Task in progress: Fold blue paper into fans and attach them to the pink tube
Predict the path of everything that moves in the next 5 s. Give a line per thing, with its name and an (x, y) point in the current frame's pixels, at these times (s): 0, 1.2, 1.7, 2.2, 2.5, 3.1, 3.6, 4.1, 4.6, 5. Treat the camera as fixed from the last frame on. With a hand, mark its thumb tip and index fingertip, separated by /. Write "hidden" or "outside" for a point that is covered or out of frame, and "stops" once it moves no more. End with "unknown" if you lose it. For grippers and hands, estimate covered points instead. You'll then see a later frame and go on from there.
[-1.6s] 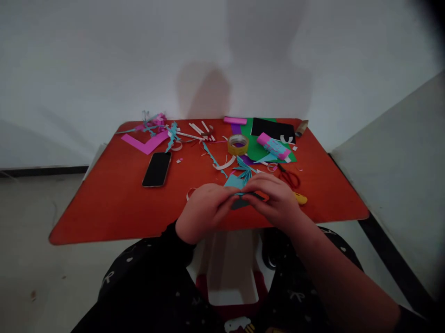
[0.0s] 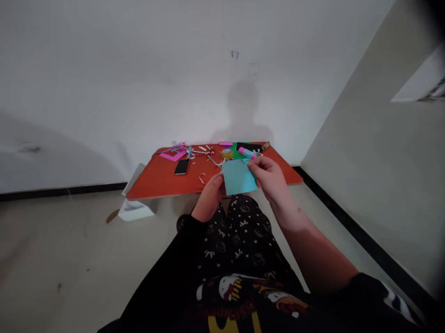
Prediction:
large light blue paper square: (238, 177) (237, 186) (238, 186) (244, 190) (246, 188) (238, 193) (243, 194) stops
left hand: (221, 175)/(230, 174) (237, 197)/(236, 202) (239, 198)/(241, 197) (243, 202)/(243, 201) (246, 204)/(245, 203) (236, 201)/(234, 215) (241, 206)/(242, 221) (243, 210)/(244, 217) (241, 210)/(240, 215) (234, 206)/(237, 212)
right hand: (248, 164)/(251, 168) (247, 206)/(241, 205) (246, 201)/(247, 202) (249, 205)/(248, 201) (251, 200)/(250, 206) (241, 207)/(242, 209) (247, 206)/(249, 214) (247, 205)/(250, 215) (246, 207)/(249, 218) (243, 207)/(244, 216)

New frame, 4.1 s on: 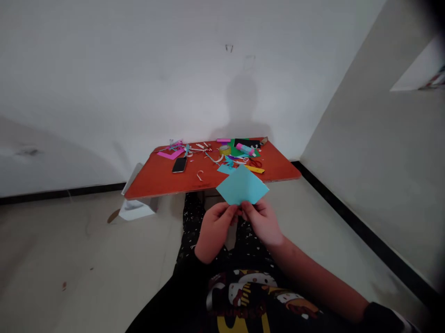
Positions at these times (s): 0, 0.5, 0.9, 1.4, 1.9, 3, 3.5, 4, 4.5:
large light blue paper square: (242, 187) (239, 188) (241, 188) (242, 189) (241, 190) (241, 194) (243, 193) (237, 194) (223, 194)
left hand: (238, 205)/(239, 213) (236, 205)/(235, 211) (230, 202)/(233, 208) (229, 202)/(233, 207) (235, 209)/(235, 210) (231, 206)/(230, 216) (233, 204)/(230, 217) (232, 206)/(228, 218) (218, 199)/(211, 211)
right hand: (242, 200)/(245, 210) (240, 202)/(245, 213) (237, 203)/(240, 211) (236, 203)/(242, 214) (237, 206)/(243, 217) (234, 209)/(235, 217) (237, 206)/(243, 218) (237, 208)/(249, 224) (242, 205)/(241, 202)

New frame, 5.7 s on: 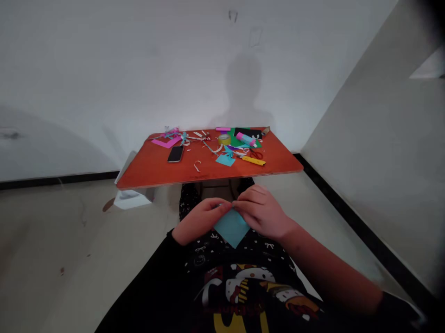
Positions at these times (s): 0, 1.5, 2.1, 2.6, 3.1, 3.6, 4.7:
large light blue paper square: (233, 226) (241, 212) (243, 216) (243, 219) (242, 219) (238, 223) (230, 202)
left hand: (234, 204)/(232, 212) (238, 211)/(240, 208) (238, 213)/(242, 209) (238, 213)/(240, 211) (236, 213)/(242, 210) (233, 213)/(235, 215) (217, 200)/(227, 206)
right hand: (240, 208)/(232, 208) (243, 208)/(241, 207) (244, 209)/(242, 210) (243, 210)/(242, 213) (244, 209)/(243, 213) (241, 210)/(240, 213) (245, 205)/(236, 201)

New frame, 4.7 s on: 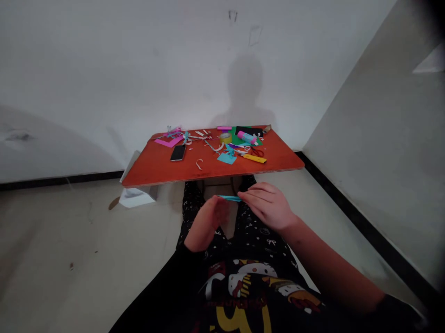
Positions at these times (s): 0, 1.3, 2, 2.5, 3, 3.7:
large light blue paper square: (232, 198) (235, 192) (237, 188) (244, 199) (234, 199) (232, 192)
left hand: (219, 195)/(229, 202) (235, 203)/(237, 203) (236, 201)/(238, 202) (240, 211)/(240, 204) (223, 195)/(237, 200) (234, 200)/(240, 199)
right hand: (246, 201)/(237, 197) (242, 205)/(239, 208) (243, 202)/(255, 174) (244, 211)/(248, 181) (246, 201)/(240, 201) (241, 205)/(235, 206)

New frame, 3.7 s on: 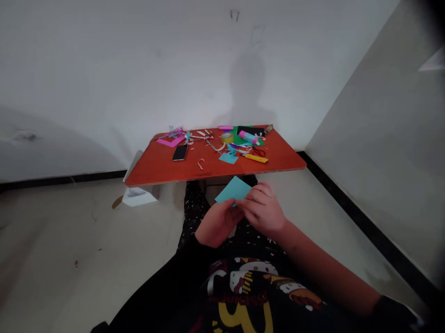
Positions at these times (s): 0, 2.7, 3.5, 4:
left hand: (236, 198)/(241, 197) (232, 196)/(228, 209) (235, 196)/(232, 214) (237, 198)/(233, 215)
right hand: (242, 203)/(236, 204) (244, 189)/(243, 209) stops

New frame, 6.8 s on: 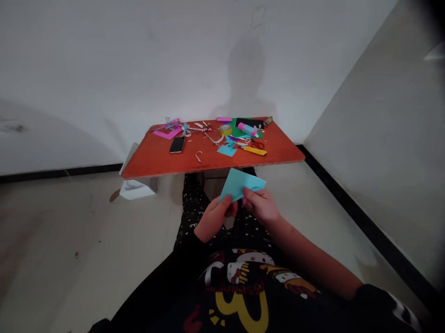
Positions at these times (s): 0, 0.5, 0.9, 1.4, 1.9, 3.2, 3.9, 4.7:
large light blue paper square: (241, 183) (259, 175) (242, 182) (241, 182) (240, 179) (239, 198) (241, 197) (246, 194)
left hand: (231, 195)/(232, 213) (212, 192)/(210, 213) (244, 200)/(242, 179) (237, 198)/(237, 182) (233, 193)/(238, 184) (237, 205)/(243, 178) (236, 203)/(242, 181) (237, 199)/(244, 186)
right hand: (242, 188)/(247, 206) (260, 179)/(265, 195) (245, 188)/(253, 204) (243, 192)/(246, 197) (244, 185)/(249, 193) (249, 193)/(248, 191) (243, 205)/(239, 198) (242, 196)/(243, 196)

